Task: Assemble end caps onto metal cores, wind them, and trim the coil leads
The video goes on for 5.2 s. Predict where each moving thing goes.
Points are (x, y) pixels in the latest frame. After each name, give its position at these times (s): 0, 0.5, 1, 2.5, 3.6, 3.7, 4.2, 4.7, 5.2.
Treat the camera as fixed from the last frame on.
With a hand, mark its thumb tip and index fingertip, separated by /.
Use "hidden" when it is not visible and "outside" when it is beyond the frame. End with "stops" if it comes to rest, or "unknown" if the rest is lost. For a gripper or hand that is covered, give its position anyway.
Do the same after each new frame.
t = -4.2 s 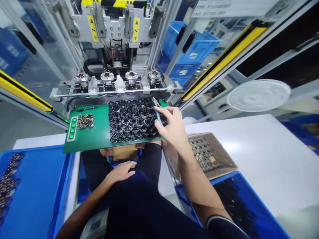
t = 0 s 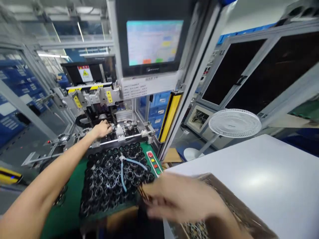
copper-wound stator: (111, 126) (90, 116) (36, 226) (37, 214) stops
copper-wound stator: (145, 195) outside (54, 221) (51, 208) stops
metal core with black end caps: hidden hidden hidden (47, 231) (56, 214) (59, 217) (62, 215) (107, 122) (111, 124)
metal core with black end caps: hidden hidden hidden (168, 196) (170, 186) (170, 186) (164, 174) (131, 119) (131, 120)
left hand: (113, 131)/(111, 128) (95, 121)/(95, 124) (42, 229)/(36, 236) (53, 235)/(50, 220) (61, 221)/(57, 209) (63, 221)/(58, 209) (65, 214)/(64, 204) (112, 127)/(108, 121) (111, 128)/(112, 123)
right hand: (143, 219)/(154, 211) outside (45, 238)/(51, 224) (162, 201)/(171, 186) (166, 190)/(172, 179) (165, 190)/(172, 178) (157, 176)/(166, 169) (129, 124)/(129, 119) (128, 120)/(133, 119)

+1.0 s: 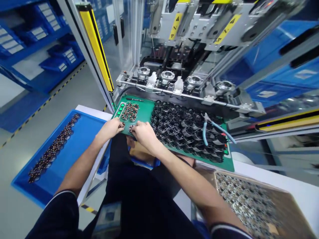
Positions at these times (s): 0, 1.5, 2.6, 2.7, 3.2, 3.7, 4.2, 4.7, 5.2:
copper-wound stator: (132, 129) (132, 121) stops
metal core with black end caps: hidden (130, 132) (135, 126) (136, 128) (141, 129) (199, 69) (194, 75) (199, 79) (196, 79)
metal core with black end caps: hidden (252, 176) (245, 169) (245, 169) (255, 158) (239, 76) (232, 80) (224, 87) (228, 84)
left hand: (122, 128)/(120, 130) (134, 136)/(132, 127) (139, 132)/(136, 123) (140, 133)/(136, 124) (144, 130)/(143, 124) (202, 79)/(200, 68) (192, 81)/(196, 74) (195, 92)/(201, 77) (168, 121)/(165, 115)
right hand: (128, 134)/(130, 130) (242, 175)/(263, 173) (237, 168)/(251, 166) (235, 168)/(250, 166) (245, 155)/(256, 155) (228, 84)/(237, 76) (228, 77)/(237, 79) (216, 97)/(224, 80) (180, 124)/(180, 121)

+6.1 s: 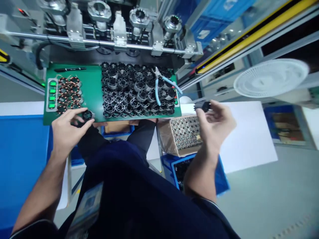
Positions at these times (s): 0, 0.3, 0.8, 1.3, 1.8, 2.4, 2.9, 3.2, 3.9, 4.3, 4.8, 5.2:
metal core with black end caps: (86, 116) (92, 116) (88, 112) (92, 117) (30, 41) outside (55, 2) (59, 10) (51, 4) stops
metal core with black end caps: (202, 106) (184, 113) (188, 112) (183, 113) (208, 42) (104, 4) (104, 8) (99, 16) (98, 9) stops
left hand: (93, 119)/(89, 110) (99, 119)/(95, 110) (93, 118)/(90, 107) (98, 119)/(92, 112) (56, 65)/(26, 29) (64, 9)/outside (58, 11)/outside (70, 30)/outside (64, 24)/(60, 4) (65, 11)/outside (83, 114)/(78, 111) (84, 116)/(78, 114)
right hand: (195, 109)/(205, 101) (178, 113)/(184, 110) (184, 113)/(189, 107) (177, 114)/(184, 110) (193, 56)/(212, 37) (103, 18)/(99, 2) (103, 22)/(100, 7) (102, 36)/(96, 5) (120, 6)/outside (161, 19)/outside (186, 103)/(191, 90) (175, 102)/(181, 99)

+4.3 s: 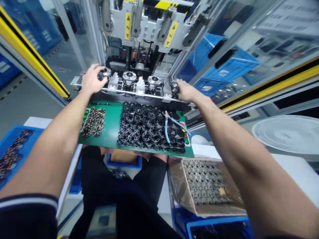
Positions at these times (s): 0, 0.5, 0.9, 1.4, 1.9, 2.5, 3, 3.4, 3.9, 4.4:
copper-wound stator: (96, 132) (95, 133) (94, 135) (117, 171) (130, 177) (131, 176) (129, 183) (135, 181) (125, 181) (123, 176)
left hand: (112, 77)/(105, 67) (100, 138)/(97, 134) (101, 140)/(97, 137) (119, 180)/(115, 157) (128, 182)/(124, 174) (124, 179)/(123, 170) (124, 183)/(126, 178) (122, 171)/(122, 174) (129, 185)/(131, 170) (129, 180)/(126, 169)
right hand: (170, 84)/(175, 74) (194, 145)/(198, 134) (183, 142)/(190, 140) (187, 158)/(189, 153) (130, 178)/(135, 166) (130, 180)/(137, 166) (130, 189)/(135, 168) (134, 185)/(139, 168) (124, 184)/(128, 172) (128, 181)/(130, 177)

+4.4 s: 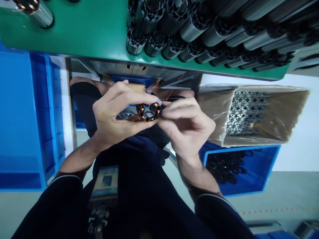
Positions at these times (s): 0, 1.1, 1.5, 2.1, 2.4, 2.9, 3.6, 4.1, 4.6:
copper-wound stator: (35, 9) (35, 9) (35, 9) (35, 9) (35, 9) (35, 9) (35, 9) (36, 8) (151, 118)
copper-wound stator: (149, 111) (148, 123) (150, 133) (154, 131) (143, 123) (149, 129) (106, 6) outside outside
left hand: (162, 118)/(153, 100) (158, 120)/(158, 122) (151, 134)/(153, 129) unknown
right hand: (158, 119)/(166, 112) (157, 127)/(159, 127) (154, 134)/(157, 135) (153, 139)/(165, 145) (167, 141)/(163, 130) (166, 145)/(171, 137) (154, 143)/(155, 139) (148, 135)/(149, 132) (146, 126)/(146, 104)

